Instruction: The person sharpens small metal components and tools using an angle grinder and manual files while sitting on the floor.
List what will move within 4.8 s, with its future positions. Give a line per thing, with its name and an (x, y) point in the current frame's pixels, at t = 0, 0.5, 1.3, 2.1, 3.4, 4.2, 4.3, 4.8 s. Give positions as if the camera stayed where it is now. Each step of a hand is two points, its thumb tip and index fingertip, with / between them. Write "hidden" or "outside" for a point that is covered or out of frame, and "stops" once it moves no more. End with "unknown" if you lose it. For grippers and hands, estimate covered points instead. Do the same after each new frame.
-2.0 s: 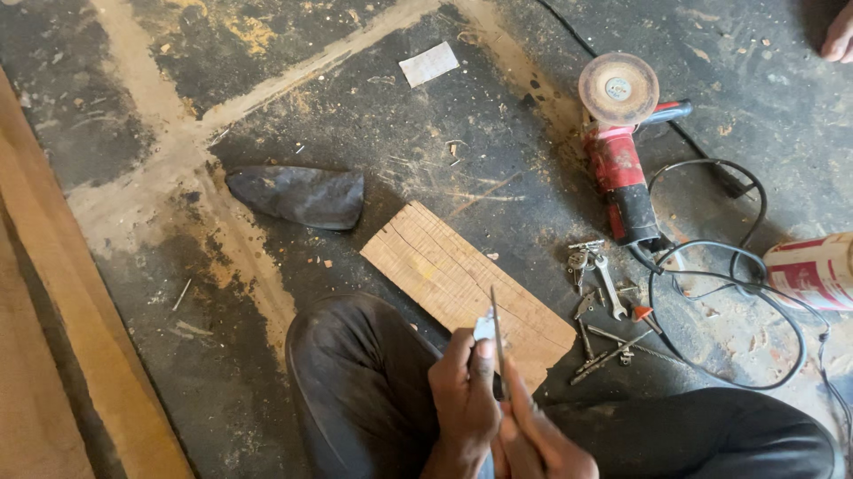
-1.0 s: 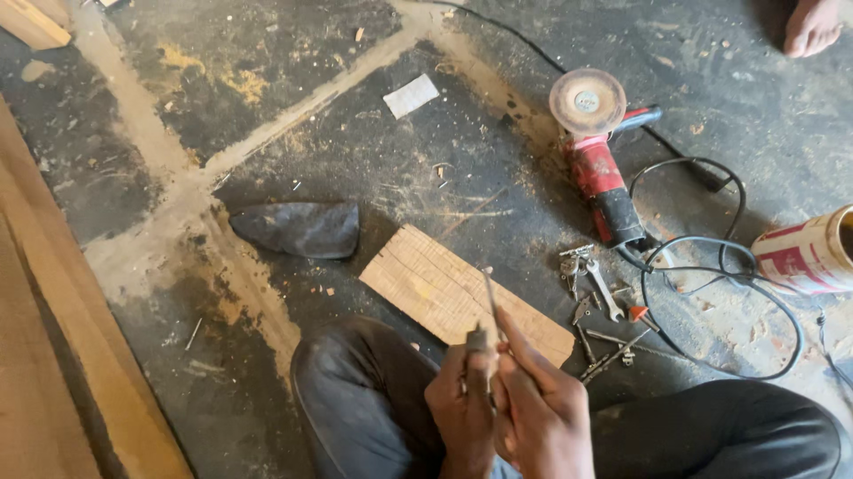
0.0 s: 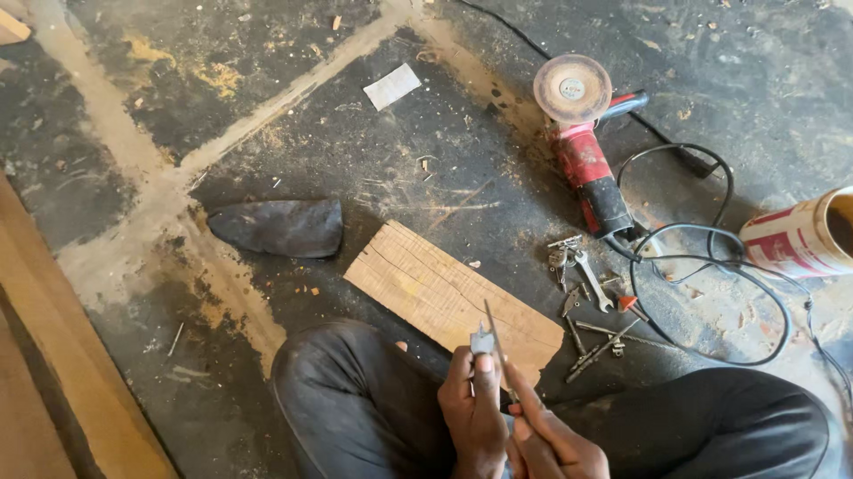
thin metal file with red handle: (496, 341) (517, 301) (524, 351) (475, 323) outside outside (787, 475) (561, 404)
steel spade drill bit: (482, 345) (486, 351) (465, 342) (471, 344) (425, 301) (476, 307) stops
steel spade drill bit: hidden hidden hidden hidden outside outside (697, 447) (478, 409)
left hand: (481, 358)/(498, 363) (490, 362)/(497, 365) (470, 353)/(488, 358) (474, 353)/(473, 354) (444, 316)/(443, 299) (627, 374)/(607, 348) (703, 456)/(690, 414) (476, 438)/(495, 435)
right hand: (524, 427)/(517, 383) (529, 375)/(519, 335) (524, 413)/(515, 368) (475, 400)/(471, 360) outside outside outside (524, 463)/(516, 440)

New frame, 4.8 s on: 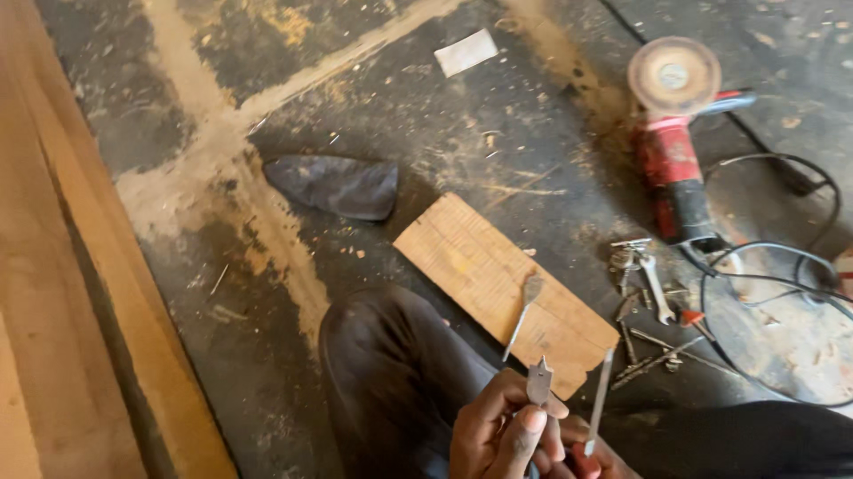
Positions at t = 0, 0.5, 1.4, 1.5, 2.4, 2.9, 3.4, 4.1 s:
thin metal file with red handle: (598, 403) (587, 384) (510, 375) (493, 353) (498, 295) (503, 361) (520, 309) hidden
steel spade drill bit: (538, 385) (471, 359) (474, 363) (475, 362) (498, 360) (485, 354) (496, 354) (506, 349)
left hand: (535, 412)/(550, 413) (473, 378)/(491, 371) (474, 374)/(484, 366) (472, 377)/(481, 368) (487, 369)/(494, 360) (484, 367)/(495, 359) (489, 368)/(496, 359) (502, 365)/(507, 353)
right hand: (550, 453)/(545, 430) (583, 458)/(584, 422) (534, 464)/(529, 418) (524, 457)/(513, 410) (522, 397)/(521, 350) (521, 448)/(522, 403) (542, 407)/(544, 352) (567, 387)/(578, 334)

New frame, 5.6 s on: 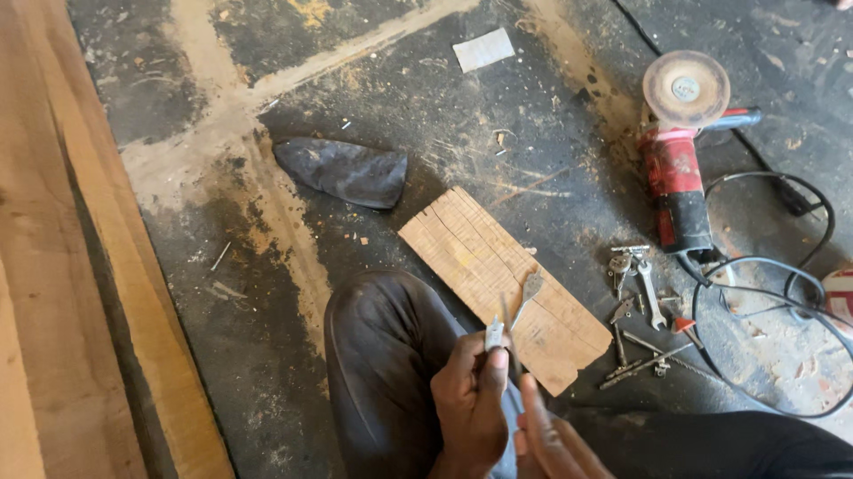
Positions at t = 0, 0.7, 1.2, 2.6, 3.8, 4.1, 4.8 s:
thin metal file with red handle: (510, 346) (509, 355) (490, 318) (496, 327) outside outside outside
steel spade drill bit: (494, 337) (492, 343) (487, 351) (474, 354) (446, 263) (442, 250) (467, 278)
right hand: (524, 412)/(530, 370) (518, 430)/(516, 391) (513, 408)/(507, 367) (512, 380)/(507, 342) outside outside outside

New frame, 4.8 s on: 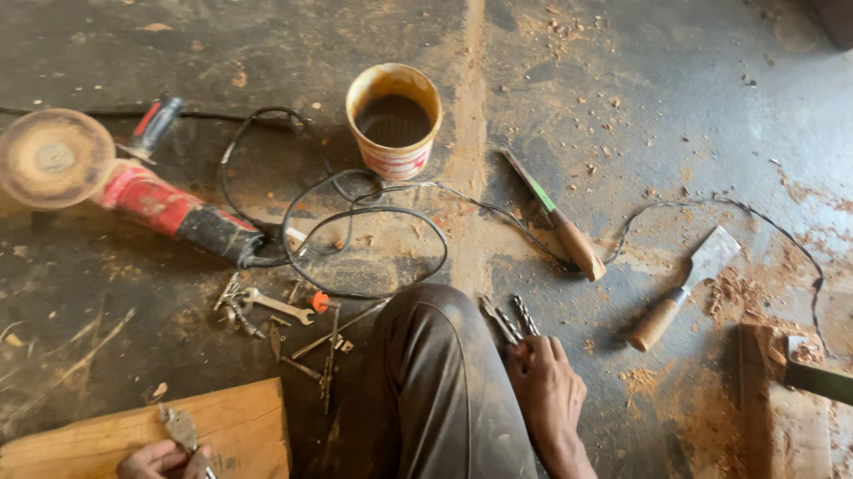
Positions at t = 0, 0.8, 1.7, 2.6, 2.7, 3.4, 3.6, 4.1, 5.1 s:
thin metal file with red handle: (544, 308) (536, 329) (295, 449) outside outside outside outside outside outside
steel spade drill bit: (185, 435) outside (133, 462) stops
narrow steel spade drill bit: (497, 321) (502, 372) outside outside outside outside outside outside outside
left hand: (200, 436)/(168, 438) (154, 475)/(150, 460) outside outside outside outside outside outside outside
right hand: (513, 353)/(524, 353) (503, 381)/(506, 377) outside outside outside outside outside outside outside

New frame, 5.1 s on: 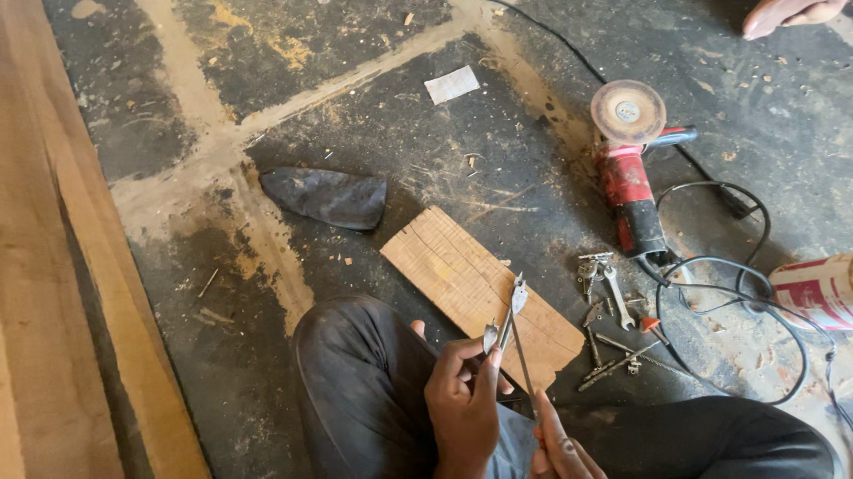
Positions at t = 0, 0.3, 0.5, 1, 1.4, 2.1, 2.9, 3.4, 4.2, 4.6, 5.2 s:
thin metal file with red handle: (521, 359) (506, 359) (504, 357) (513, 293) (492, 345) (504, 318) (482, 308) (508, 353) (566, 321) (518, 352) (494, 364)
left hand: (499, 356)/(493, 344) (495, 357)/(486, 346) (489, 356)/(487, 342) (485, 354)/(481, 348) (487, 351)/(482, 349) (485, 350)/(479, 348) (482, 356)/(477, 346) (491, 355)/(489, 350) (490, 351)/(489, 324) (495, 352)/(493, 340) (487, 353)/(486, 347)
right hand: (547, 439)/(552, 395) (528, 439)/(531, 396) (520, 440)/(523, 395) (524, 366)/(527, 320) (508, 427)/(512, 381) (523, 403)/(512, 360) (501, 381)/(489, 343) (529, 436)/(535, 392) (582, 401)/(573, 361) (533, 431)/(526, 393) (518, 440)/(513, 395)

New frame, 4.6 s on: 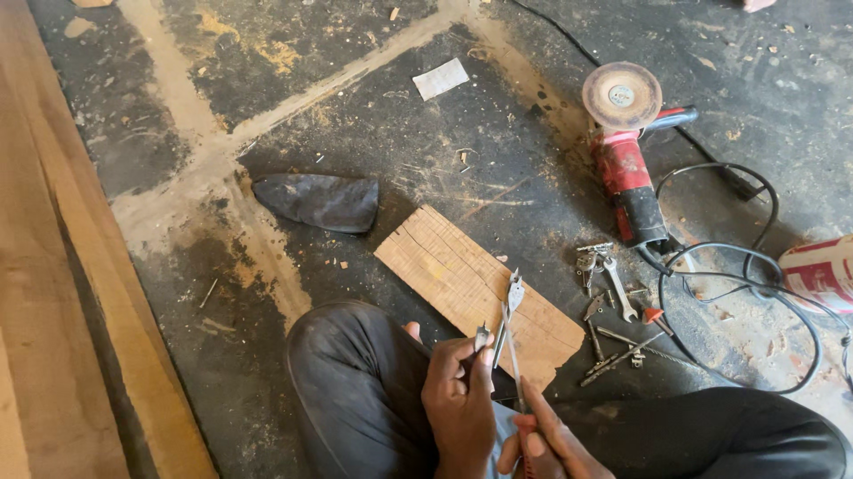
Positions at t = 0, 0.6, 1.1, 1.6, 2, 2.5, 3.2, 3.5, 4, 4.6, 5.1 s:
thin metal file with red handle: (513, 353) (492, 364) (519, 375) (525, 368) (507, 371) (496, 335) (603, 290) (576, 365) (543, 376) (537, 361) (532, 346)
narrow steel spade drill bit: (481, 339) (476, 343) (479, 348) (477, 347) (484, 344) (488, 335) (509, 340) (540, 359) (539, 360) (546, 360) (500, 339)
left hand: (488, 354)/(485, 342) (480, 355)/(479, 350) (481, 356)/(494, 356) (469, 350)/(496, 359) (481, 356)/(492, 335) (482, 355)/(485, 329) (502, 352)/(507, 344) (527, 372)/(526, 360) (532, 375)/(534, 353) (536, 371)/(535, 356) (503, 353)/(502, 351)
right hand: (530, 432)/(524, 394) (517, 440)/(513, 395) (533, 452)/(526, 407) (559, 455)/(543, 410) (524, 450)/(521, 409) (507, 409)/(510, 368) (609, 366)/(620, 322) (600, 431)/(607, 398) (561, 439)/(564, 418) (575, 388)/(577, 352) (553, 423)/(555, 386)

